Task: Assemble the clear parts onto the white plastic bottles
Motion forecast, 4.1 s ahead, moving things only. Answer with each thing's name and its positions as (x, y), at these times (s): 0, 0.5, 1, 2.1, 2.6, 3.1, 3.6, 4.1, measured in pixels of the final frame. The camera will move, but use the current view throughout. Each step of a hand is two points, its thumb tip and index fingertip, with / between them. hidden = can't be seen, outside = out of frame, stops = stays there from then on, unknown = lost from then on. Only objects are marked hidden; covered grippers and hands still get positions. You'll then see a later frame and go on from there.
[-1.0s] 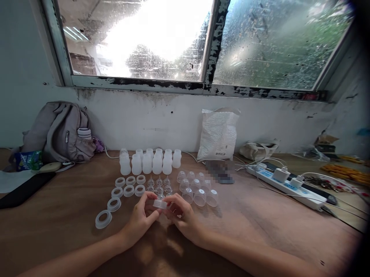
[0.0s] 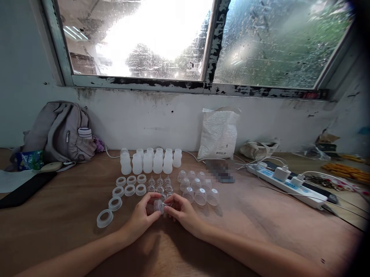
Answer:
translucent screw ring: (158, 206) (158, 206) (162, 208) (180, 184) (174, 194) (175, 192) (177, 195) (181, 198)
clear silicone nipple: (164, 207) (164, 206) (167, 203) (185, 181) (176, 189) (178, 186) (180, 189) (185, 193)
white plastic bottle: (137, 165) (137, 165) (137, 165) (171, 204) (172, 210) (164, 217) (164, 218) (166, 220)
left hand: (159, 211)/(161, 197) (162, 212)/(163, 201) (140, 159)/(138, 155) (174, 204)/(170, 195) (179, 221)/(177, 210) (168, 218)/(173, 224) (168, 221)/(174, 224) (168, 222)/(174, 226)
right hand: (164, 207)/(166, 204) (167, 204)/(169, 206) (169, 203)/(170, 205) (188, 178)/(186, 178) (179, 188)/(176, 188) (178, 200)/(171, 185) (183, 205)/(174, 197) (187, 191)/(187, 197)

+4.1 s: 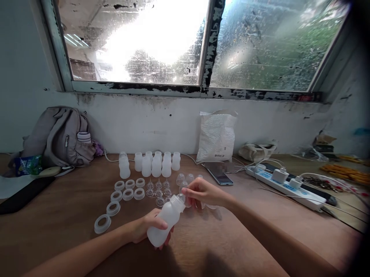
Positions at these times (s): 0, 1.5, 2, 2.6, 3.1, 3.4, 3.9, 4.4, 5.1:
translucent screw ring: (178, 202) (169, 197) (170, 180) (167, 184) (164, 187) (166, 186) (169, 199) (171, 205) (176, 211)
clear silicone nipple: (182, 197) hidden (169, 172) (166, 177) (164, 181) (169, 182) (176, 193) (177, 202) (182, 208)
white plastic bottle: (164, 225) (176, 228) (171, 205) (169, 206) (162, 198) (161, 197) (156, 209) (155, 212) (156, 216)
clear dome cap: (187, 199) (187, 199) (187, 199) (187, 199) (187, 199) (187, 199) (189, 200) (187, 197) (183, 208)
left hand: (166, 226)/(172, 231) (184, 242)/(187, 228) (176, 214)/(181, 209) (177, 216)/(179, 210) (172, 207)/(170, 199) (168, 203)/(164, 191) (161, 220)/(157, 211) (158, 218)/(154, 210) (159, 224)/(154, 213)
right hand: (185, 195)/(184, 201) (159, 203)/(157, 203) (169, 182)/(156, 173) (158, 191)/(157, 179) (154, 188)/(157, 179) (164, 192)/(160, 177) (188, 203)/(185, 194) (194, 198)/(192, 189) (186, 216)/(185, 202)

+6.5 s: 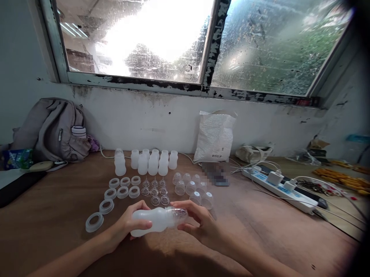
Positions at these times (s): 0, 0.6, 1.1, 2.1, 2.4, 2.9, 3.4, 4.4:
translucent screw ring: (171, 217) (170, 220) (176, 232) (182, 233) (179, 214) (180, 222) (156, 188) (131, 152)
white plastic bottle: (149, 222) (148, 224) (156, 233) (160, 236) (160, 217) (160, 220) (156, 217) (129, 162)
clear dome cap: (180, 216) (181, 219) (183, 233) (189, 231) (186, 213) (188, 221) (183, 215) (131, 146)
left hand: (153, 222)/(148, 216) (153, 234)/(146, 220) (160, 245)/(152, 226) (164, 249)/(156, 229) (166, 224)/(157, 213) (166, 230)/(158, 214) (159, 229)/(155, 209) (118, 177)/(117, 172)
right hand: (179, 228)/(174, 208) (184, 226)/(175, 214) (177, 205)/(168, 221) (182, 204)/(172, 223) (177, 194)/(174, 209) (177, 197)/(178, 212) (167, 198)/(176, 208) (128, 150)/(131, 141)

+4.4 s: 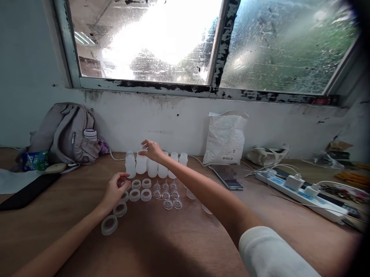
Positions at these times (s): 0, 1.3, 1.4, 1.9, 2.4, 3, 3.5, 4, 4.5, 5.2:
translucent screw ring: (109, 225) (119, 231) (131, 226) (162, 202) (171, 217) (175, 224) (176, 221) (176, 212) (178, 209) (177, 214)
clear silicone nipple: (168, 203) (168, 203) (168, 203) (171, 206) (173, 218) (176, 220) (177, 216) (177, 215) (179, 213) (178, 219)
left hand: (131, 179)/(130, 175) (125, 236)/(119, 238) (134, 230)/(129, 234) (165, 203)/(162, 203) (175, 227)/(177, 212) (180, 238)/(179, 216) (178, 234)/(177, 217) (180, 211)/(180, 210) (180, 209)/(182, 207) (179, 210)/(179, 215)
right hand: (140, 152)/(142, 143) (173, 201)/(172, 195) (172, 201)/(172, 196) (170, 209)/(169, 203) (180, 226)/(176, 222) (180, 215)/(178, 216) (178, 213)/(178, 215) (183, 214)/(179, 206) (183, 210)/(180, 207) (181, 209)/(181, 212)

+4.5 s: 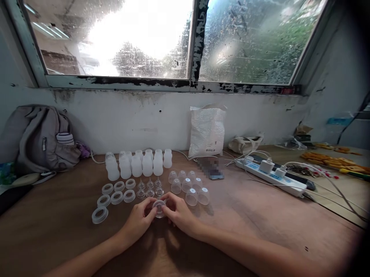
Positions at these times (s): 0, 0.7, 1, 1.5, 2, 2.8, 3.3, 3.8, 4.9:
translucent screw ring: (160, 207) (158, 212) (158, 212) (158, 209) (157, 211) (158, 213) (157, 210) (158, 213) (150, 218)
clear silicone nipple: (160, 211) (158, 217) (158, 216) (158, 212) (157, 214) (158, 218) (157, 215) (158, 219) (155, 214)
left hand: (159, 206)/(162, 204) (158, 208)/(159, 213) (157, 208)/(158, 212) (156, 212)/(158, 209) (156, 214)/(158, 210) (157, 210)/(157, 212) (155, 215)/(157, 210) (154, 213)/(157, 212) (154, 214)/(149, 214)
right hand: (163, 207)/(161, 204) (159, 207)/(161, 209) (159, 207)/(160, 208) (162, 212)/(159, 206) (162, 214)/(159, 210) (160, 210)/(160, 210) (163, 215)/(158, 208) (162, 213)/(160, 211) (158, 216)/(156, 211)

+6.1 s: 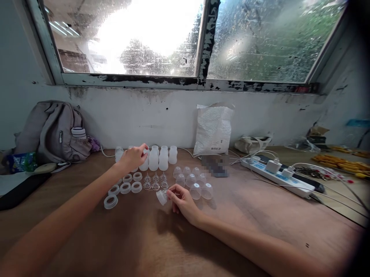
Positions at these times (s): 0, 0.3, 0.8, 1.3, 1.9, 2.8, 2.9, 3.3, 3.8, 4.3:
translucent screw ring: (162, 198) (162, 198) (169, 181) (174, 176) (167, 186) (164, 183) (164, 183) (165, 185) (162, 181) (163, 182)
clear silicone nipple: (168, 195) (167, 194) (174, 181) (180, 174) (168, 180) (168, 177) (168, 177) (167, 178) (165, 175) (164, 175)
white plastic bottle: (143, 162) (143, 162) (153, 174) (165, 199) (167, 202) (156, 206) (155, 206) (156, 207) (157, 204) (159, 204)
left hand: (147, 156)/(147, 152) (145, 155)/(143, 155) (154, 163)/(150, 164) (167, 201)/(161, 183) (173, 209)/(171, 195) (158, 199)/(167, 206) (159, 199)/(167, 205) (160, 200)/(167, 204) (162, 199)/(165, 201) (168, 208)/(167, 203)
right hand: (169, 191)/(169, 195) (168, 191)/(169, 196) (176, 182)/(176, 181) (183, 171)/(181, 172) (168, 190)/(164, 180) (168, 188)/(162, 180) (166, 186)/(162, 181) (165, 184)/(161, 185) (162, 183)/(155, 179) (160, 184)/(157, 179)

